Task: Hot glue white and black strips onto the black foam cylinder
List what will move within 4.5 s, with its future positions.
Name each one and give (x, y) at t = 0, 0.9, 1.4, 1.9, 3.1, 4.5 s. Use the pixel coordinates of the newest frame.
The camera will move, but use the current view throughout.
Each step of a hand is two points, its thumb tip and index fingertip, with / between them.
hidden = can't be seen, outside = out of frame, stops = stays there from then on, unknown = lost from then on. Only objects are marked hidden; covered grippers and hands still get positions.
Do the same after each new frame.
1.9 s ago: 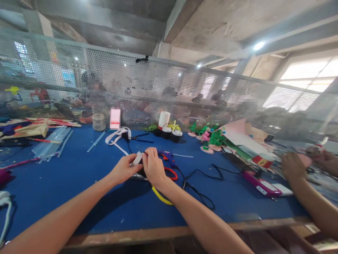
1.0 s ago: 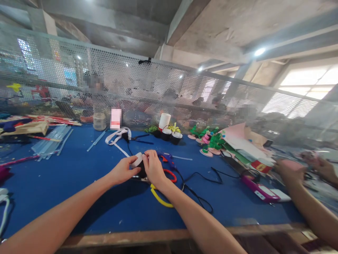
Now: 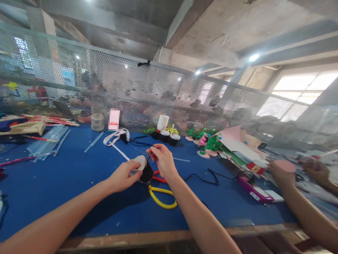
black foam cylinder with white rim and black strip: (144, 169) (142, 164) (139, 163) (137, 162) (133, 160) (133, 159)
blue hot glue gun: (164, 159) (162, 158) (162, 158) (159, 145) (149, 157) (148, 159)
left hand: (141, 172)/(140, 176) (138, 163)/(136, 168) (136, 162)/(134, 166) (134, 161)/(132, 164) (130, 158)/(128, 162) (130, 161)/(127, 163)
right hand: (152, 147)/(154, 148) (164, 162)/(166, 164) (165, 163)/(166, 165) (155, 153)/(155, 153) (146, 162)/(145, 165) (145, 165)/(144, 167)

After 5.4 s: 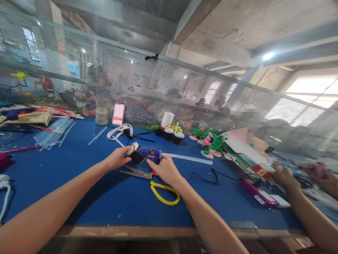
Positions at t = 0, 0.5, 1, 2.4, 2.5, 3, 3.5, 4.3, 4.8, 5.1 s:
left hand: (131, 158)/(134, 154) (131, 157)/(133, 154) (131, 157)/(133, 154) (130, 158)/(135, 148) (129, 158)/(135, 148) (130, 158)/(135, 150) (130, 158)/(137, 150) (130, 158)/(137, 148) stops
right hand: (149, 159)/(148, 161) (148, 161)/(148, 165) (147, 161)/(148, 164) (152, 156)/(154, 162) (152, 156)/(153, 162) (151, 157)/(152, 160) (151, 159)/(151, 163) (149, 161)/(150, 166) (152, 156)/(157, 165) (152, 154)/(156, 164)

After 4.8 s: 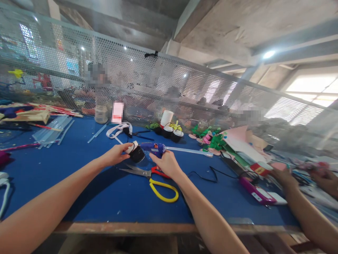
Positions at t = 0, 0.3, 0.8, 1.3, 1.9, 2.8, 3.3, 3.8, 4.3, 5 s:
black foam cylinder with white rim and black strip: (136, 152) (136, 152) (136, 152) (137, 153) (142, 155) (144, 159) (147, 160) (148, 160) (145, 160) (144, 157)
blue hot glue gun: (155, 149) (155, 147) (165, 143) (158, 152) (158, 152) (158, 152) (158, 152) (158, 152) (158, 152) hidden
left hand: (129, 156)/(134, 145) (129, 156)/(134, 145) (129, 155)/(134, 145) (130, 157)/(138, 148) (134, 160)/(148, 155) (138, 161)/(143, 152) (139, 162)/(146, 152) (141, 163)/(148, 154) (144, 165)/(147, 159) (141, 156)/(141, 159)
right hand: (151, 154)/(155, 163) (150, 152)/(154, 161) (161, 146)/(161, 150) (156, 145)/(155, 148) (149, 147)/(146, 151) (157, 143)/(157, 147) (157, 143)/(157, 148) (154, 145)/(154, 150) (152, 147)/(151, 151) (153, 145)/(152, 146)

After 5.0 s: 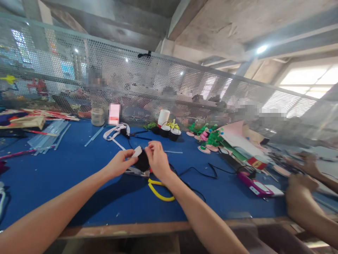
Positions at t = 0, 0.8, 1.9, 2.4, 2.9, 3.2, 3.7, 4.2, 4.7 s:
black foam cylinder with white rim and black strip: (141, 159) (144, 161) (136, 154) stops
blue hot glue gun: hidden hidden (158, 150) (156, 147) (149, 152) (148, 154) (150, 151) (150, 152) (152, 150)
left hand: (138, 158)/(138, 161) (138, 160)/(141, 161) (133, 154)/(131, 158) (131, 153)/(131, 157) (131, 153)/(129, 157) (131, 153)/(128, 157) (130, 153)/(126, 158) stops
right hand: (149, 146)/(149, 146) (153, 143)/(148, 149) (161, 154)/(161, 151) (151, 154)/(151, 156) (148, 157)/(147, 160) (147, 158)/(147, 161) (148, 156)/(148, 160) stops

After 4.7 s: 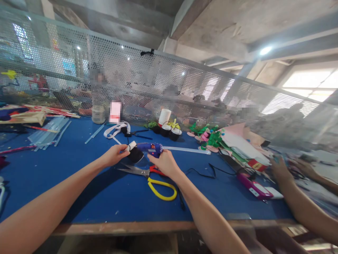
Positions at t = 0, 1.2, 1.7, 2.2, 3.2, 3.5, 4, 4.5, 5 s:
blue hot glue gun: (153, 149) (153, 149) (153, 149) (155, 148) (154, 149) (154, 149) (151, 151) (155, 147) (161, 144)
left hand: (129, 152)/(124, 155) (130, 152)/(124, 155) (129, 152)/(124, 155) (130, 152)/(124, 155) (130, 152)/(124, 156) (130, 152)/(124, 155) (130, 152)/(124, 155) (130, 152)/(126, 156) (132, 157)/(134, 159)
right hand: (149, 155)/(149, 158) (150, 155)/(150, 159) (149, 155)/(150, 160) (150, 155)/(153, 161) (150, 155)/(152, 161) (150, 154)/(152, 160) (149, 157)/(151, 162) (151, 153)/(153, 158) (158, 146)/(160, 154)

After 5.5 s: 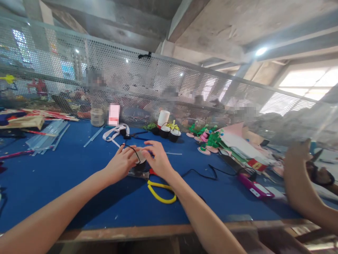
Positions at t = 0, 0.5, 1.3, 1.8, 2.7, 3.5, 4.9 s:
blue hot glue gun: hidden hidden hidden (163, 156) (163, 156) (158, 154) (149, 153)
left hand: (133, 161)/(141, 158) (135, 159)/(139, 157) (138, 161)/(142, 156) (140, 166)/(142, 156) (141, 165)/(138, 164) (134, 156)/(134, 157) (130, 155)/(127, 159)
right hand: (144, 150)/(142, 151) (149, 148)/(149, 152) (149, 148)/(148, 151) (149, 150)/(148, 153) (144, 153)/(144, 156) (162, 158)/(162, 160) (148, 158)/(148, 161)

